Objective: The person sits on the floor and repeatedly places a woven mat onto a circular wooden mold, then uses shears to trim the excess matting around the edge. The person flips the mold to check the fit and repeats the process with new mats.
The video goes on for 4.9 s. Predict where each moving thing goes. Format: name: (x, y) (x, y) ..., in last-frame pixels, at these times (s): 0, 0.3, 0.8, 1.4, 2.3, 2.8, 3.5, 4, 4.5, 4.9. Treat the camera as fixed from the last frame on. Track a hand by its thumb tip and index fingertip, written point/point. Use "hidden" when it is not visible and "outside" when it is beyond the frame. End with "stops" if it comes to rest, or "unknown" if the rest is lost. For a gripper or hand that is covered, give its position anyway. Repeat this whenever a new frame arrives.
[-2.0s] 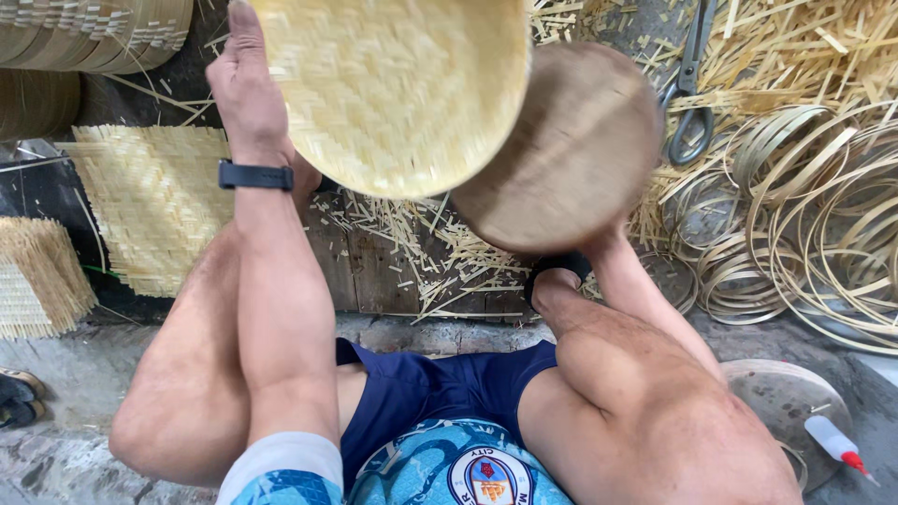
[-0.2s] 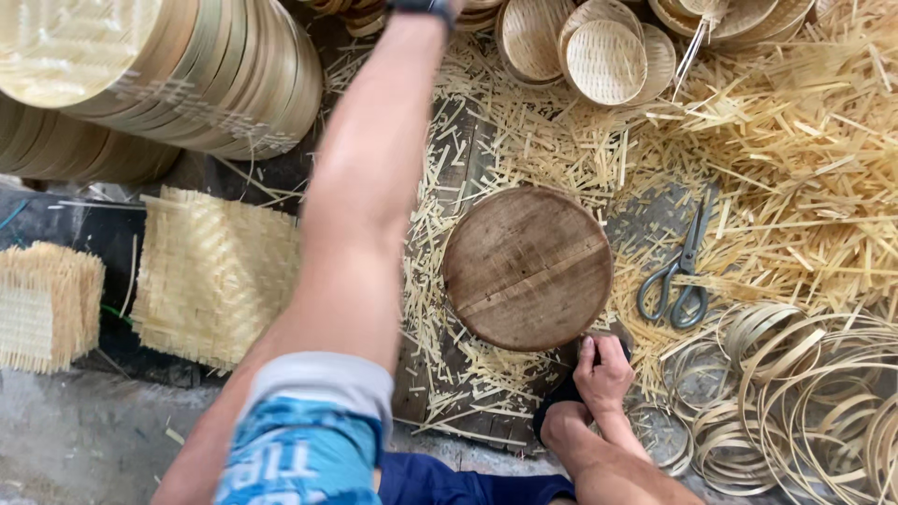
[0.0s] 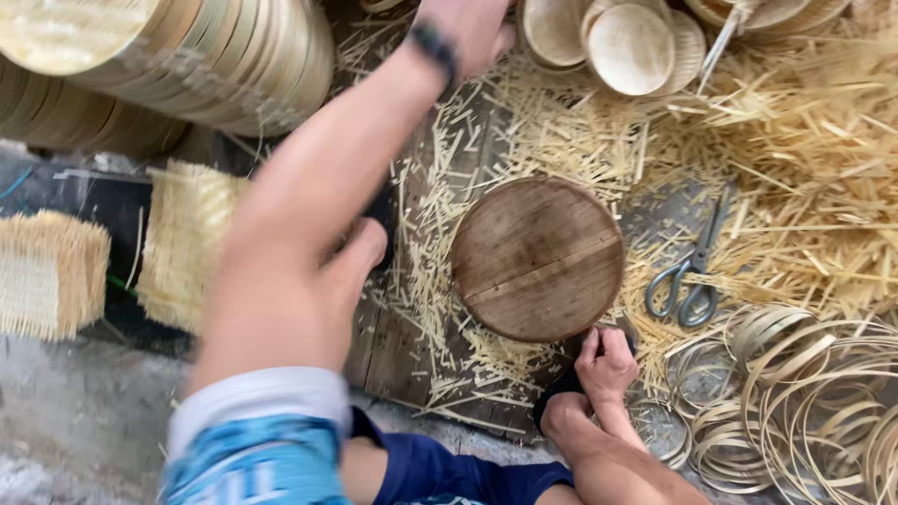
woven bamboo mat: (189, 250) (189, 250) (221, 260) (341, 305) (531, 257) (538, 257) (540, 249) (529, 231) (545, 267) (545, 267)
left hand: (490, 40)/(491, 4) (333, 268)/(293, 224) (299, 283)/(295, 284) (413, 320)/(412, 299) (449, 232)/(440, 233) (457, 238)/(451, 248) (456, 235)/(450, 226) (444, 227)/(408, 185) (456, 189)/(417, 146) (549, 251)/(529, 190)
right hand: (593, 330)/(595, 333) (600, 323)/(602, 330) (613, 328)/(619, 331) (653, 302)/(630, 303) (611, 290)/(621, 289) (519, 296)/(526, 254) (536, 304)/(551, 263) (724, 445)/(747, 447) outside outside

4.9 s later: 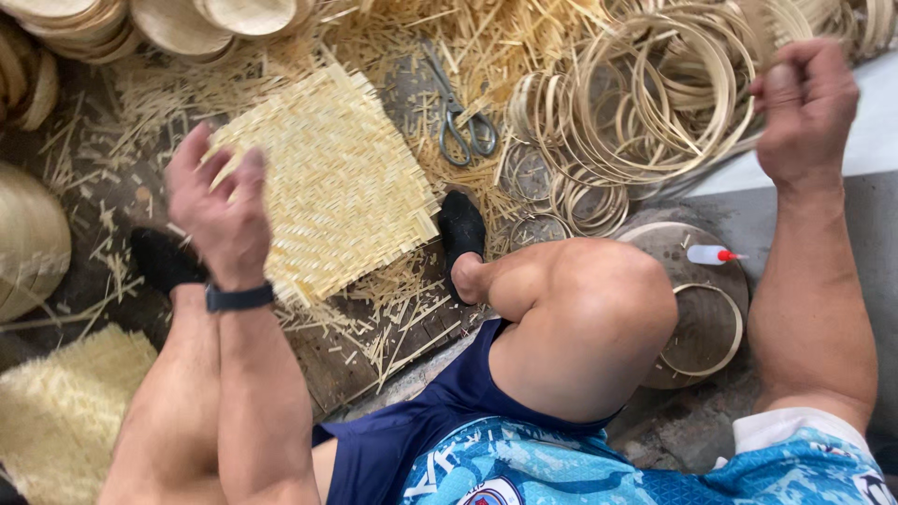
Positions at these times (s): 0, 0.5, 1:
thin bamboo hoop: (758, 35) (413, 167) (447, 252)
left hand: (257, 152)/(203, 127) (250, 159)/(294, 159) (239, 177)/(322, 231)
right hand: (782, 66)/(780, 83) (474, 70)/outside (330, 210)/(384, 173)

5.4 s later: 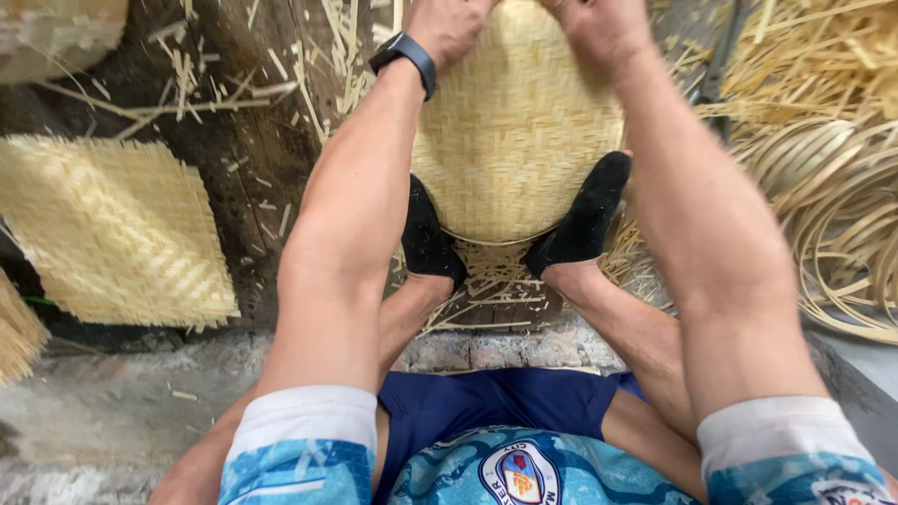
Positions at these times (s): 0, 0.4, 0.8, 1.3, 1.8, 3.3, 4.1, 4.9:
round wooden mold: hidden hidden hidden hidden hidden (512, 160) (512, 160) (506, 142)
woven bamboo mat: hidden (504, 113) (497, 118) (506, 111) (482, 135) (563, 68) (563, 68) (454, 90)
thin bamboo hoop: hidden (504, 113) (497, 118) (506, 114) (481, 138) (507, 159) (507, 159) (503, 141)
large metal shears: (716, 77) (716, 77) (716, 77) (716, 77) (716, 77) (716, 77) (664, 156) (603, 114)

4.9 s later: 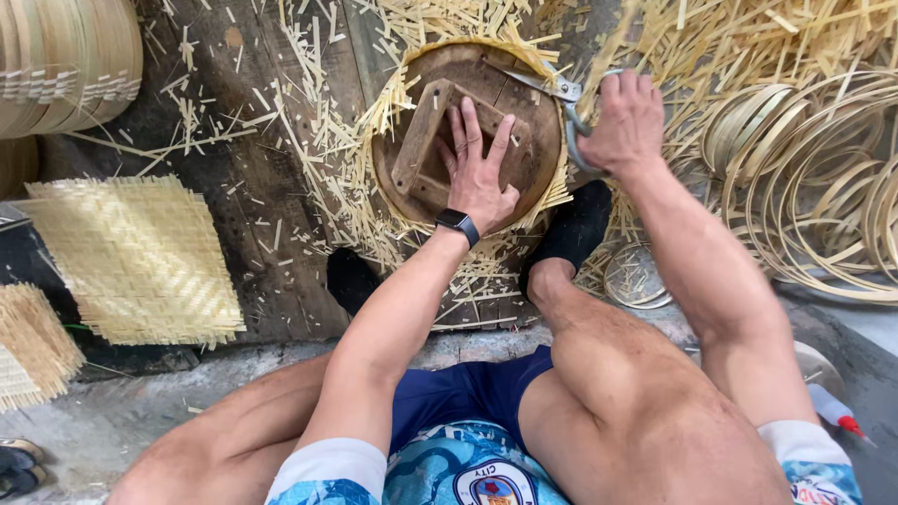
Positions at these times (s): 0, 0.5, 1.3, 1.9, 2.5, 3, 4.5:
round wooden mold: (466, 136) (464, 144) (458, 143) (460, 143) (461, 148) (458, 153) (450, 154)
woven bamboo mat: (397, 95) (403, 86) (442, 60) (476, 61) (507, 65) (387, 97) (361, 116)
thin bamboo hoop: (466, 136) (464, 144) (458, 143) (460, 143) (460, 148) (457, 153) (450, 153)
large metal shears: (565, 95) (570, 111) (547, 85) (583, 110) (574, 105) stops
left hand: (506, 188)/(511, 116) (489, 204)/(518, 137) (516, 181)/(468, 121) (504, 203)/(479, 130) (486, 223)/(483, 145) (466, 235)/(486, 161) (489, 212)/(497, 136)
right hand: (584, 122)/(620, 101) (586, 134)/(618, 120) (588, 116)/(608, 93) (603, 139)/(635, 107) (592, 127)/(619, 117) (591, 123)/(612, 100) (574, 124)/(614, 112)

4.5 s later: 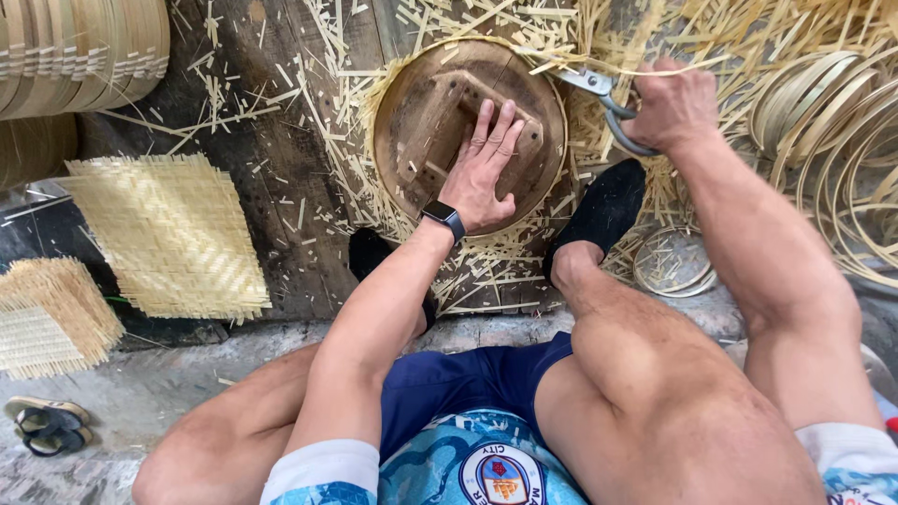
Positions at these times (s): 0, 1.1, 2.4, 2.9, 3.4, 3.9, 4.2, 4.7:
round wooden mold: (470, 136) (468, 132) (480, 137) (472, 143) (474, 146) (480, 147) (474, 143) (489, 123)
woven bamboo mat: (379, 95) (438, 35) hidden hidden hidden hidden hidden hidden
thin bamboo hoop: (470, 136) (468, 132) (479, 137) (471, 143) (473, 147) (477, 149) (472, 145) (489, 123)
large metal shears: (596, 87) (557, 70) (563, 66) (566, 71) (708, 55) (703, 44) stops
left hand: (509, 198)/(519, 118) (532, 177)/(487, 115) (473, 226)/(509, 159) (446, 228)/(498, 173) (494, 60)/(484, 74) (531, 63)/(516, 55) (436, 41)/(418, 75) (398, 120)/(389, 112)
right hand: (603, 107)/(648, 94) (587, 102)/(623, 74) (590, 95)/(630, 70) (587, 98)/(627, 76) (667, 111)/(732, 75) (554, 137)/(562, 142) (554, 161)/(566, 162) (584, 134)/(592, 120)

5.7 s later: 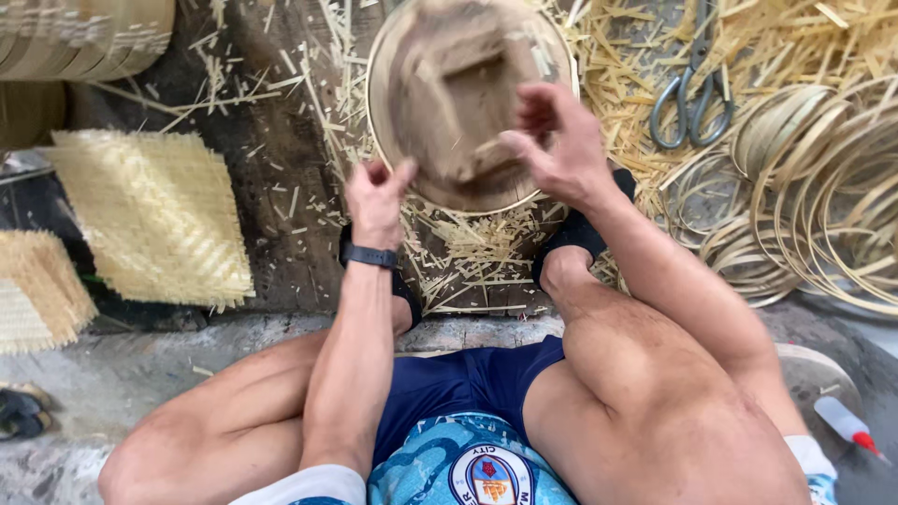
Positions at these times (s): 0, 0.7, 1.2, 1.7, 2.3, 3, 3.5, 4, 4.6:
round wooden mold: (470, 98) (575, 166) (552, 99) (473, 76) (473, 76) (473, 76) hidden hidden hidden
woven bamboo mat: (152, 219) (152, 219) (152, 219) (152, 219) (140, 205) (249, 104) (453, 81) (434, 71) (437, 72)
thin bamboo hoop: (470, 101) outside hidden hidden hidden hidden hidden hidden hidden
left hand: (415, 160)/(395, 155) outside (426, 44)/(417, 33) (259, 209)/(216, 209) (245, 204)/(235, 204) (153, 62)/(167, 87) (381, 99)/(366, 84) (391, 103)/(378, 107) (385, 84)/(369, 87)
right hand: (510, 136)/(527, 93) (661, 133)/(640, 100) (643, 113)/(598, 89) (562, 142)/(547, 129) (553, 159)/(541, 161) (593, 106)/(599, 37) (560, 114)/(565, 93) (476, 146)/(469, 83) (484, 146)/(485, 82)

